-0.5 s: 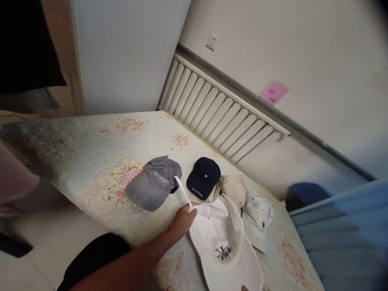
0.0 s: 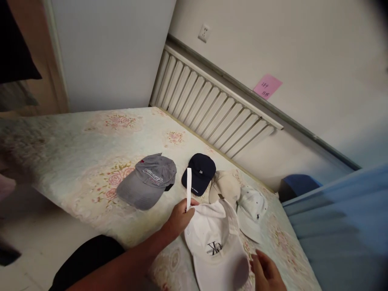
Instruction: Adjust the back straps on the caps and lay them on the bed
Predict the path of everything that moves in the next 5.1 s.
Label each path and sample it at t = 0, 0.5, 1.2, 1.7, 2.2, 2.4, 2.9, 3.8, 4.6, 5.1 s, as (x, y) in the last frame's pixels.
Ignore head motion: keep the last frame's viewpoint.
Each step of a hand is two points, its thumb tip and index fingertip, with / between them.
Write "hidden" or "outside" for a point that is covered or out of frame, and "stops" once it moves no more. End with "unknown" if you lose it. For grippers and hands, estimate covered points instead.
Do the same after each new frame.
white cap with black CK logo: (215, 242) (207, 239) (210, 239) (208, 240) (208, 244) (209, 251) (214, 285) outside outside outside
left hand: (193, 210)/(198, 205) (192, 208)/(197, 205) (192, 207)/(196, 207) (192, 206)/(195, 207) (189, 201)/(192, 201) (187, 205)/(190, 203) (210, 237)/(213, 241) (215, 259)/(212, 256) (208, 262)/(203, 264) (204, 269)/(195, 279)

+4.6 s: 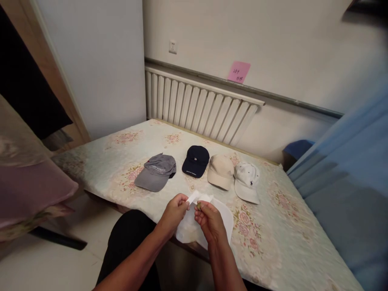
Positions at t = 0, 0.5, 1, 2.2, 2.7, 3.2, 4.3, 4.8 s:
left hand: (190, 202)/(189, 205) (191, 208)/(187, 215) (192, 211)/(188, 217) (193, 211)/(190, 217) (194, 211)/(191, 216) (196, 207)/(192, 214) (192, 211)/(191, 210) (187, 221)/(180, 205)

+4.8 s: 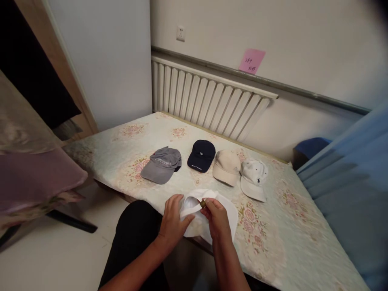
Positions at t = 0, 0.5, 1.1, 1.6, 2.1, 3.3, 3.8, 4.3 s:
left hand: (192, 215)/(185, 198) (182, 217)/(180, 201) (202, 211)/(199, 204) (200, 208)/(199, 207) (198, 210)/(198, 208) (182, 215)/(177, 202) stops
right hand: (207, 198)/(204, 200) (209, 198)/(207, 201) (205, 199)/(204, 203) (207, 198)/(207, 202) (210, 197)/(208, 201) (209, 195)/(209, 193) (200, 200)/(198, 202) (197, 200)/(197, 206)

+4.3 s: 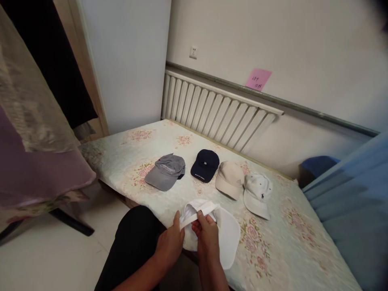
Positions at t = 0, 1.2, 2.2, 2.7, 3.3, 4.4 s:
white cap with black CK logo: (210, 229) (209, 229) (221, 233) (229, 237) (229, 236) (233, 235)
left hand: (183, 227)/(178, 212) (182, 226)/(177, 213) (196, 217)/(193, 211) (205, 218)/(201, 212) (205, 220)/(202, 206) (218, 214)/(219, 213)
right hand: (199, 210)/(199, 217) (233, 232)/(233, 233) (247, 243)/(249, 252) (257, 249)/(255, 251) (243, 239)/(240, 238) (225, 217)/(221, 216)

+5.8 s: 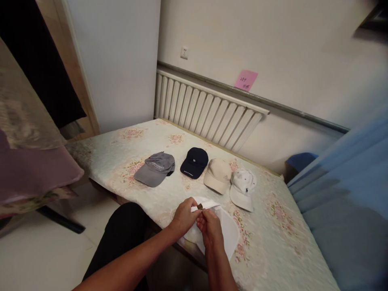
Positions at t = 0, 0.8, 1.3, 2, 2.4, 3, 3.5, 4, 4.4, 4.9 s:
white cap with black CK logo: (209, 227) (209, 228) (210, 228) (208, 226) (207, 227) (208, 228) (210, 226) (207, 222) (205, 211) (204, 200)
left hand: (198, 210)/(196, 210) (198, 212)/(198, 212) (198, 211)/(198, 212) (186, 217)/(185, 207) (186, 218)/(188, 216) (182, 220)/(180, 210) (187, 214)/(193, 203) (186, 213)/(193, 204) (184, 218)/(191, 206) (201, 202)/(213, 203)
right hand: (203, 208)/(202, 211) (202, 210)/(203, 210) (203, 207)/(202, 210) (205, 203)/(206, 209) (205, 205)/(205, 210) (201, 205)/(200, 211) (192, 209)/(192, 215) (210, 201)/(203, 206) (213, 204)/(213, 202) (215, 201)/(214, 200)

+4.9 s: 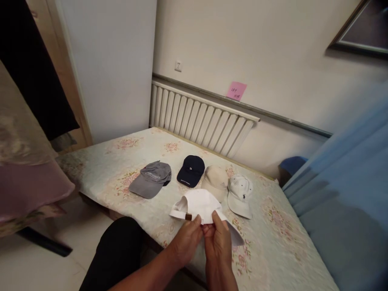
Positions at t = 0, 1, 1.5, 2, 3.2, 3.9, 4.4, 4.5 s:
white cap with black CK logo: (202, 210) (215, 209) (217, 210) (210, 212) (201, 222) (206, 203) stops
left hand: (200, 213)/(211, 213) (202, 202)/(213, 197) (202, 204)/(211, 198) (199, 203)/(208, 198) (199, 205)/(201, 205) (183, 192)/(191, 187) (186, 195)/(192, 189) (185, 195)/(192, 189)
right hand: (213, 211)/(213, 210) (230, 214)/(222, 206) (228, 213)/(222, 205) (223, 213)/(219, 204) (207, 217)/(203, 220) (222, 210)/(222, 203) (223, 213)/(223, 207) (224, 213)/(224, 207)

